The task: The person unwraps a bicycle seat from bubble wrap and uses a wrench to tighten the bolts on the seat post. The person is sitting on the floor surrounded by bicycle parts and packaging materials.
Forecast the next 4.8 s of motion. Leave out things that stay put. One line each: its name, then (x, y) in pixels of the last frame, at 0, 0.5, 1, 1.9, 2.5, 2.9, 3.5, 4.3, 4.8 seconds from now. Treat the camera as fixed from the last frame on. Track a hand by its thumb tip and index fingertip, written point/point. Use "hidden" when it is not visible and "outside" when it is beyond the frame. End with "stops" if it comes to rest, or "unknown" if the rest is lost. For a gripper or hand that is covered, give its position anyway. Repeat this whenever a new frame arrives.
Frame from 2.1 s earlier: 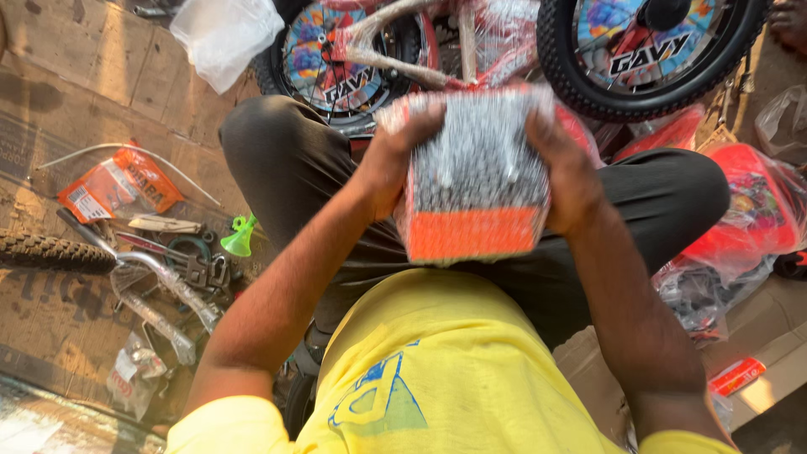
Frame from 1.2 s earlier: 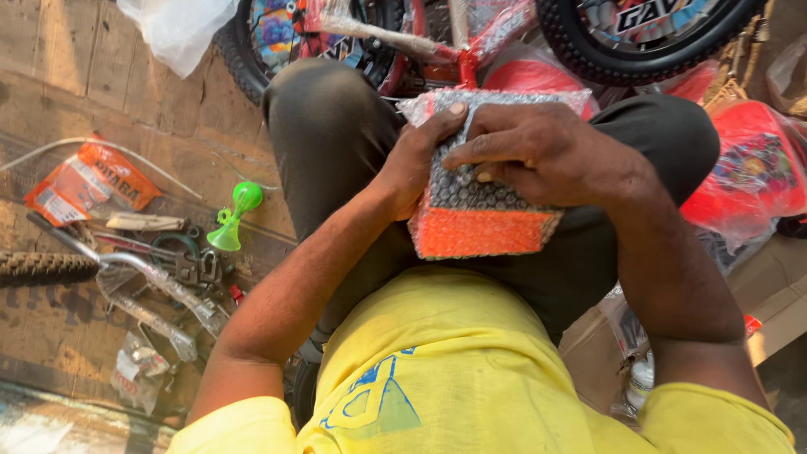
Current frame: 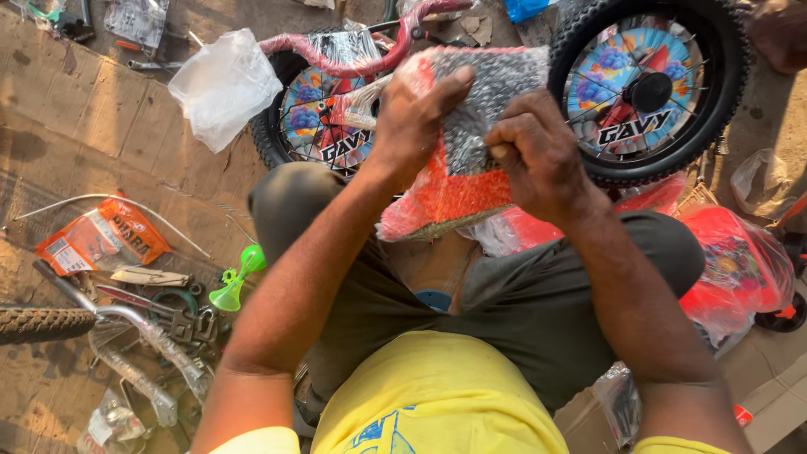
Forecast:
bubble-wrapped red and black seat: (469, 136) (464, 123) (471, 109) (461, 99) (461, 96) (458, 85) (454, 85) (463, 88) (456, 109)
left hand: (464, 72)/(464, 83) (443, 61)/(449, 72) (462, 63)/(455, 96) (446, 50)/(440, 88) (435, 46)/(438, 80) (426, 41)/(436, 65) (422, 40)/(431, 61) (423, 37)/(438, 60) outside
right hand: (491, 139)/(496, 136) (470, 154)/(460, 147) (467, 132)/(465, 122) (452, 129)/(458, 108) (550, 91)/(552, 69) (511, 90)/(514, 76) (488, 107)/(472, 84) (533, 74)/(525, 71) (504, 135)/(497, 128)

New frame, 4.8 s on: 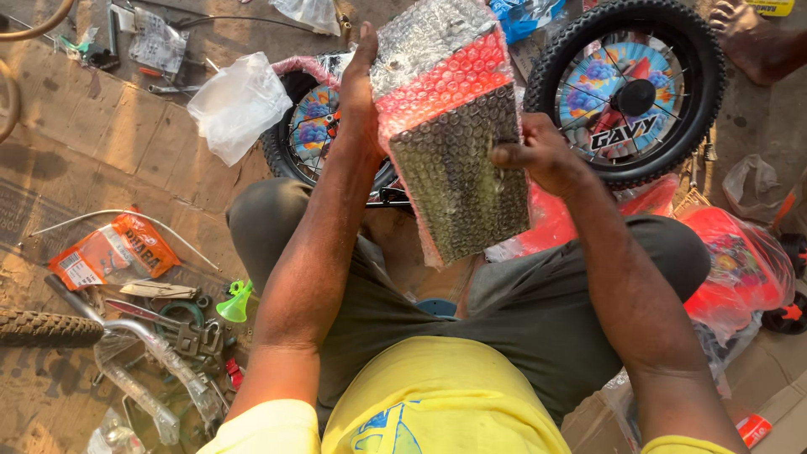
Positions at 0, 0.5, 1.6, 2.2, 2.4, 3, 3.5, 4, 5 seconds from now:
bubble-wrapped red and black seat: (448, 129) (484, 112) (447, 101) (448, 100) (451, 98) (456, 103) (453, 101) (450, 106) (441, 99)
left hand: (364, 27)/(406, 26) (460, 109)/(467, 108) (440, 91)/(429, 95) (438, 89)/(434, 99) (441, 90)/(437, 95) (447, 93)/(444, 97) (444, 89)/(443, 96) (442, 94)/(442, 99) (430, 89)/(429, 95)
right hand: (492, 151)/(487, 145) (561, 62)/(546, 87) (452, 128)/(457, 117) (438, 147)/(440, 133) (448, 126)/(465, 113) (449, 125)/(463, 124) (450, 128)/(458, 123) (457, 131)/(456, 125) (479, 120)/(483, 121)

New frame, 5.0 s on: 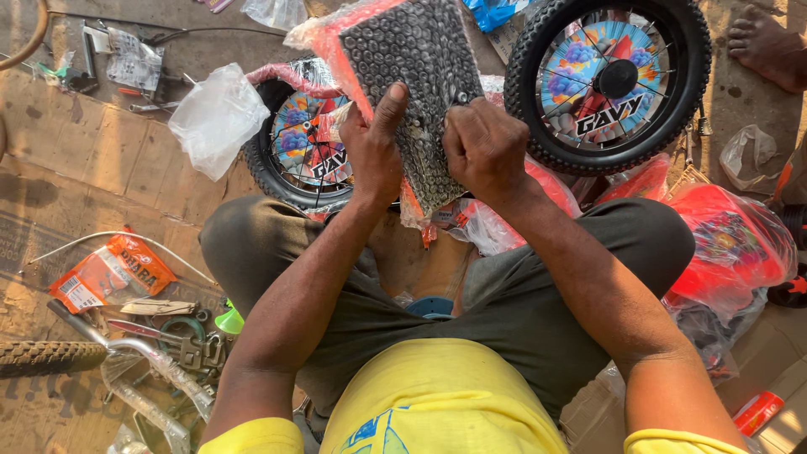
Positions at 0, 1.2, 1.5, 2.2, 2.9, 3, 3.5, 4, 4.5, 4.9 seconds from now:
bubble-wrapped red and black seat: (411, 98) (434, 87) (428, 95) (422, 115) (416, 115) (415, 114) (323, 89) (373, 82) (372, 76) (383, 76)
black metal carrier rack: hidden hidden hidden hidden (403, 206) (408, 219) (540, 118) (427, 64) (400, 68) (403, 67)
left hand: (398, 88)/(399, 94) (433, 94)/(415, 95) (423, 92)/(395, 82) (409, 94)/(395, 93) (330, 75)/(343, 86) (331, 82)/(337, 91) (224, 58)/(237, 73) (345, 65)/(350, 73) (358, 71)/(353, 86) (358, 87)/(349, 87)
right hand: (451, 116)/(456, 117) (479, 98)/(496, 104) (478, 95)/(489, 96) (532, 91)/(532, 89) (423, 212)/(424, 205) (423, 238)/(429, 222) (528, 151)/(533, 140) (408, 146)/(424, 137) (400, 155)/(409, 139) (395, 152)/(407, 138)

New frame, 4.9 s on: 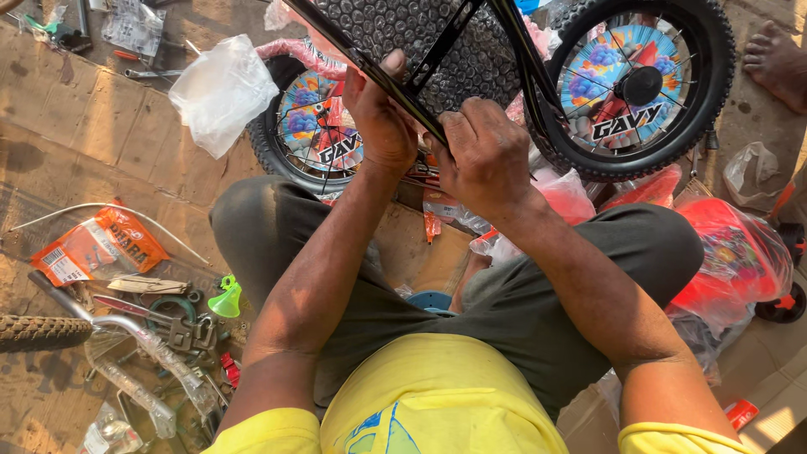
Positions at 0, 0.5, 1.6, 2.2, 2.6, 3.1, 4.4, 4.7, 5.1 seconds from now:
bubble-wrapped red and black seat: (422, 53) (420, 53) (426, 66) (454, 90) (435, 98) (442, 101) (430, 101) stops
black metal carrier rack: (448, 45) (446, 46) (453, 73) (470, 91) (457, 117) (464, 115) (473, 110) stops
left hand: (395, 62)/(384, 62) (366, 75)/(382, 84) (330, 60)/(382, 32) (353, 57)/(404, 34) (328, 78)/(368, 57) (351, 64)/(395, 47) (383, 82)/(424, 72) (384, 83)/(423, 78) (385, 81)/(417, 79)
right hand: (431, 137)/(446, 124) (413, 142)/(438, 108) (410, 183)/(450, 154) (567, 53)/(538, 40) (506, 137)/(520, 59) (513, 124)/(518, 65) (470, 135)/(467, 122) (458, 138)/(462, 132) (456, 134)/(457, 126)

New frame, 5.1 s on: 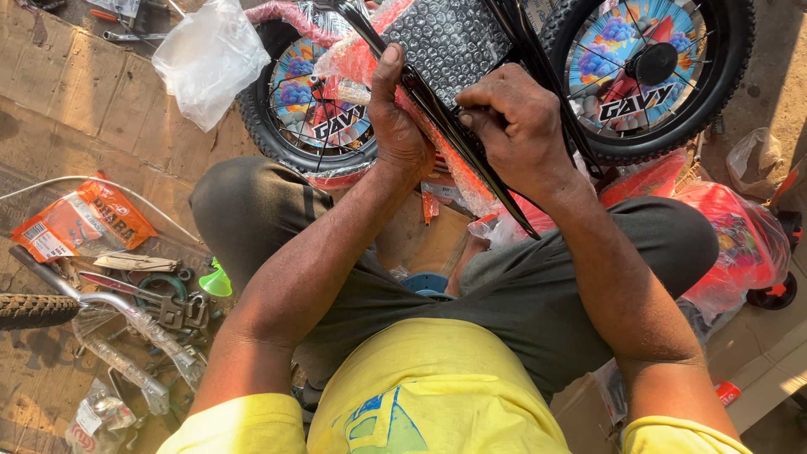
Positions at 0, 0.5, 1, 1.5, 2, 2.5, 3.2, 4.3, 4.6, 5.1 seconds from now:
bubble-wrapped red and black seat: (435, 76) (436, 76) (438, 76) (457, 86) (447, 79) (444, 72) (448, 71) stops
left hand: (392, 52)/(425, 53) (391, 55)/(425, 54) (396, 59)/(431, 63) (389, 52)/(433, 37) (402, 57)/(426, 62) (416, 65)/(437, 75) (430, 70)/(442, 78) (422, 65)/(431, 66) (423, 65)/(433, 63) (422, 64)/(431, 54)
right hand: (465, 112)/(467, 103) (455, 112)/(475, 109) (448, 106)/(476, 106) (708, 32)/(700, 13) (554, 78)/(543, 62) (515, 77)/(510, 66) (514, 80)/(516, 63) (503, 82)/(514, 74) (513, 76)/(516, 67) (514, 72)/(518, 58)

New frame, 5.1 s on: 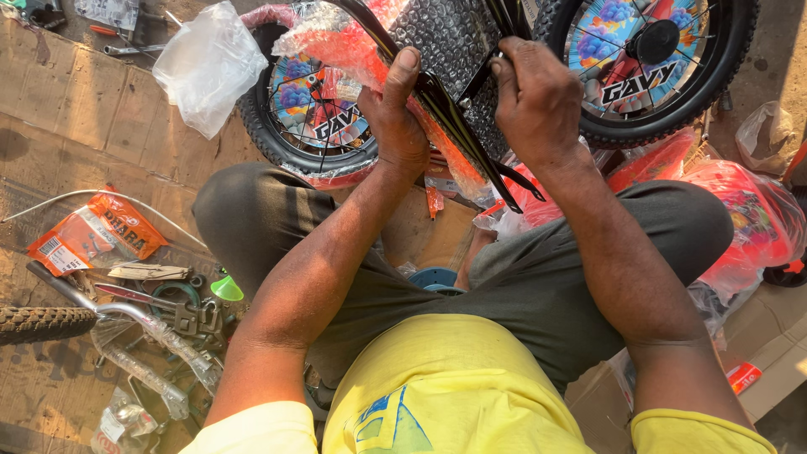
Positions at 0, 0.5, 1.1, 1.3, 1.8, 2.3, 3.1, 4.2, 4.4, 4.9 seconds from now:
bubble-wrapped red and black seat: (434, 63) (430, 66) (432, 65) (431, 71) (434, 65) (430, 60) (431, 53) (422, 59) (425, 57) (513, 99)
black metal carrier rack: (477, 81) (474, 83) (475, 85) (471, 92) (468, 85) (470, 84) (474, 80) (472, 83) (473, 81) (522, 132)
left hand: (404, 61)/(414, 49) (405, 61)/(413, 56) (413, 67)/(417, 64) (411, 65)/(417, 64) (391, 61)/(400, 59) (398, 60)/(402, 60) (412, 66)/(413, 61) (411, 63)/(412, 58) (419, 67)/(417, 57) (476, 156)/(478, 96)
right hand: (500, 61)/(502, 46) (497, 65)/(495, 47) (484, 56)/(509, 69) (473, 68)/(512, 78) (473, 61)/(508, 63) (472, 57)/(507, 64) (479, 50)/(514, 58) (485, 44)/(504, 50) (481, 39)/(516, 57) (591, 24)/(559, 10)

